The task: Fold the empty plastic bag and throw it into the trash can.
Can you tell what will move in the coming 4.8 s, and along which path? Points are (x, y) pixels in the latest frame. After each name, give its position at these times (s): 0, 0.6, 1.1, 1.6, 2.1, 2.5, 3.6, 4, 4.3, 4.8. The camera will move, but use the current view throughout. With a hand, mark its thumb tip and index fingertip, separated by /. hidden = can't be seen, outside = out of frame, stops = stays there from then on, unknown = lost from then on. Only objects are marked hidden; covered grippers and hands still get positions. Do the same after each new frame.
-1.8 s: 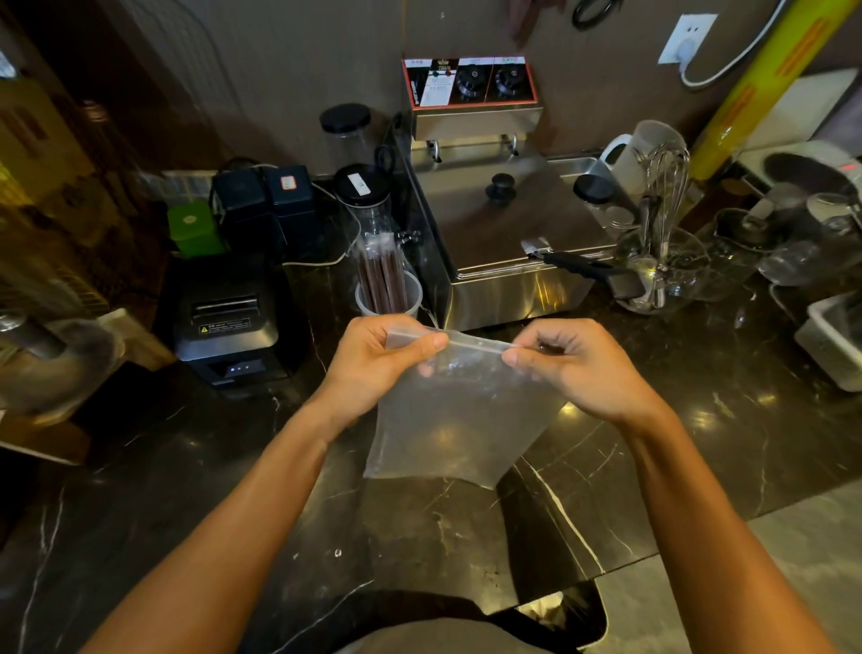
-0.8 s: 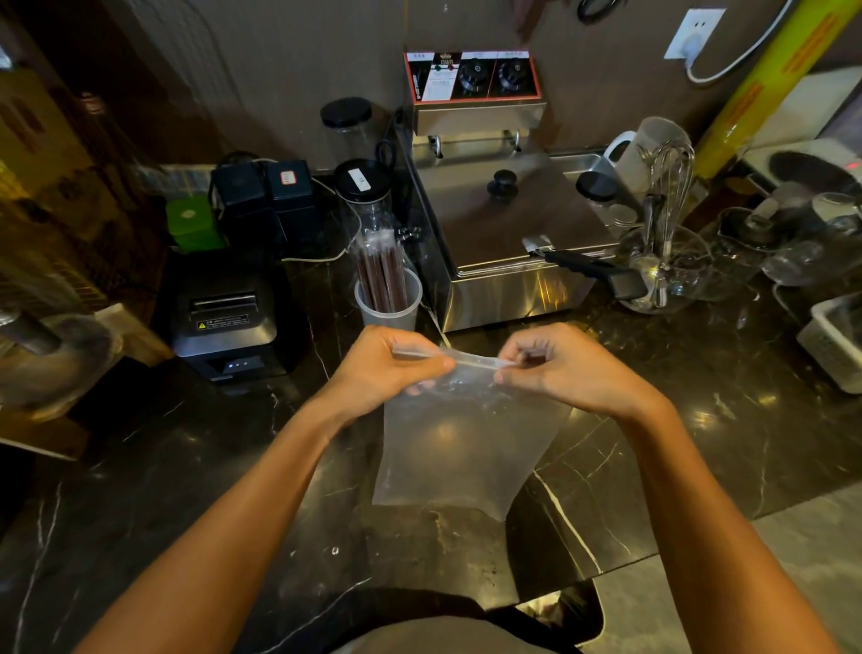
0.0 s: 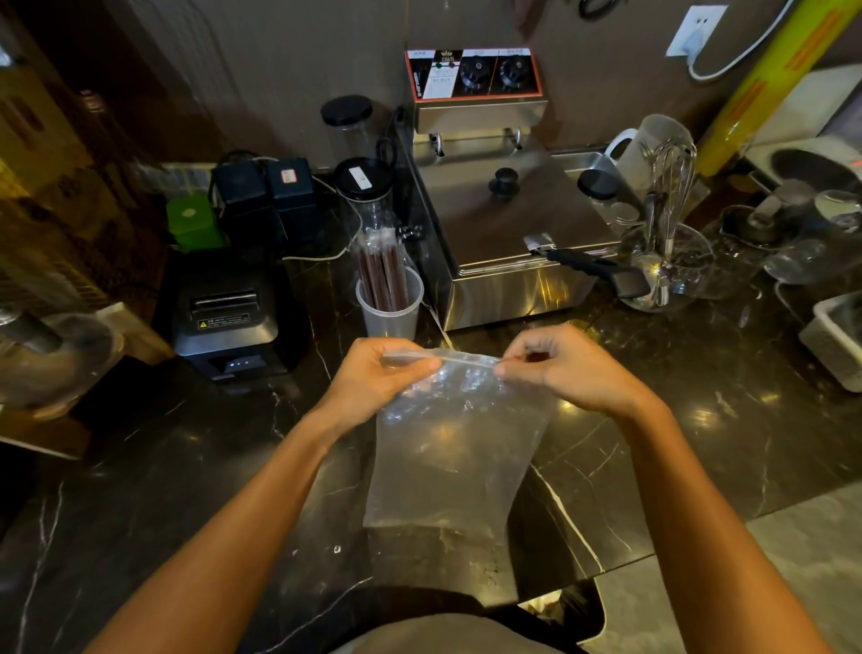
clear plastic zip bag: (451, 442) (440, 480) (445, 493) (446, 487) (446, 470) (467, 446) (483, 421) (483, 453) (470, 408) (468, 406)
left hand: (430, 364)/(437, 358) (426, 412)/(393, 372) (446, 473)/(433, 428) (428, 456)/(400, 415) (401, 438)/(394, 444) (425, 446)/(426, 404) (438, 413)/(426, 379) (446, 408)/(449, 379) (441, 403)/(449, 391) (435, 396)/(444, 389)
right hand: (497, 369)/(503, 377) (503, 398)/(518, 369) (461, 465)/(477, 420) (480, 458)/(510, 428) (497, 446)/(499, 451) (515, 416)/(523, 380) (541, 392)/(539, 394) (510, 432)/(502, 433) (501, 407)/(494, 406) (506, 403)/(496, 403)

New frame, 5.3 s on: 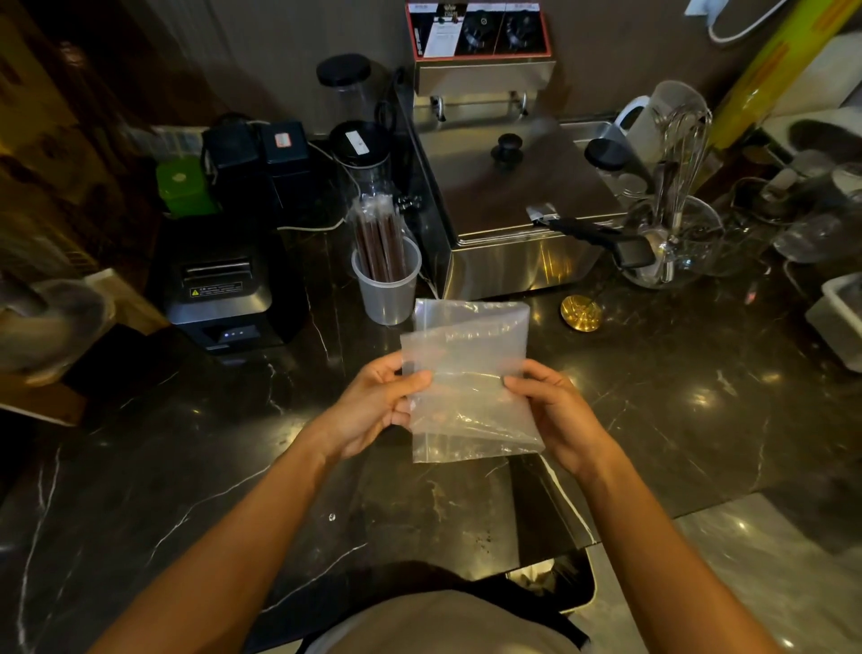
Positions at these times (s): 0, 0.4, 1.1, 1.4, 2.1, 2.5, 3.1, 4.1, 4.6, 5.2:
clear plastic zip bag: (470, 382) (468, 415) (462, 384) (467, 381) (461, 386) (457, 387) (455, 395) (507, 434) (610, 519) (680, 632)
left hand: (427, 382)/(443, 362) (419, 395)/(438, 403) (447, 392)/(440, 363) (445, 394)/(447, 370) (439, 392)/(443, 365) (435, 394)/(438, 369) (435, 368)/(443, 365) (497, 394)/(492, 393) (598, 482)/(587, 471) (653, 636)/(650, 595)
right hand: (506, 385)/(491, 367) (518, 382)/(508, 387) (485, 390)/(480, 369) (493, 388)/(488, 372) (498, 404)/(486, 403) (490, 404)/(487, 408) (494, 395)/(484, 400) (552, 421)/(534, 420) (655, 563)/(655, 550) outside

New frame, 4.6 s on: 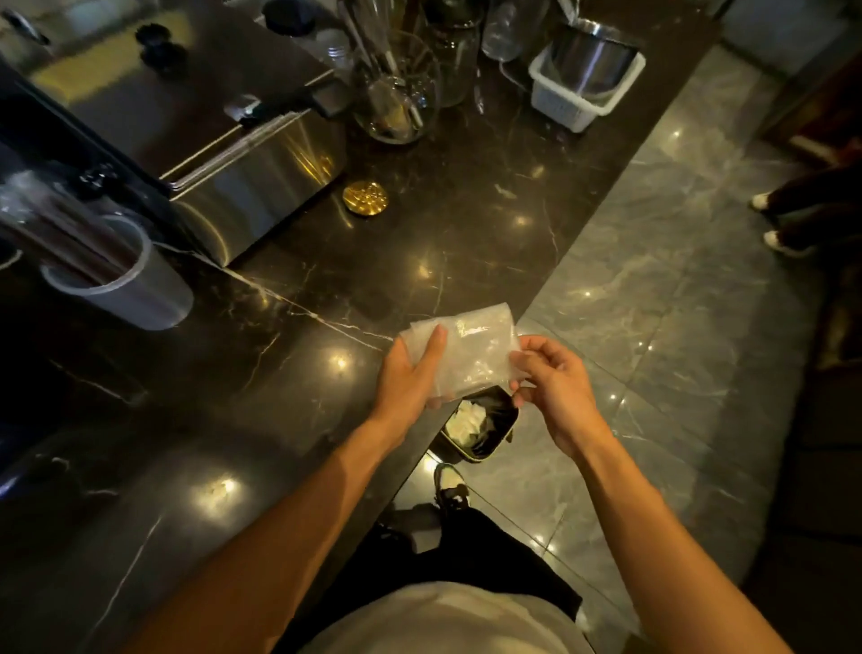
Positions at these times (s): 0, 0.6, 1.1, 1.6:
clear plastic zip bag: (467, 351) (562, 389) (517, 416) (491, 407)
left hand: (440, 330)/(432, 328) (548, 405)/(534, 380) (509, 427)/(491, 424) (487, 413)/(466, 406)
right hand: (513, 358)/(509, 349) (600, 403)/(602, 391) (544, 422)/(546, 415) (512, 416)/(510, 412)

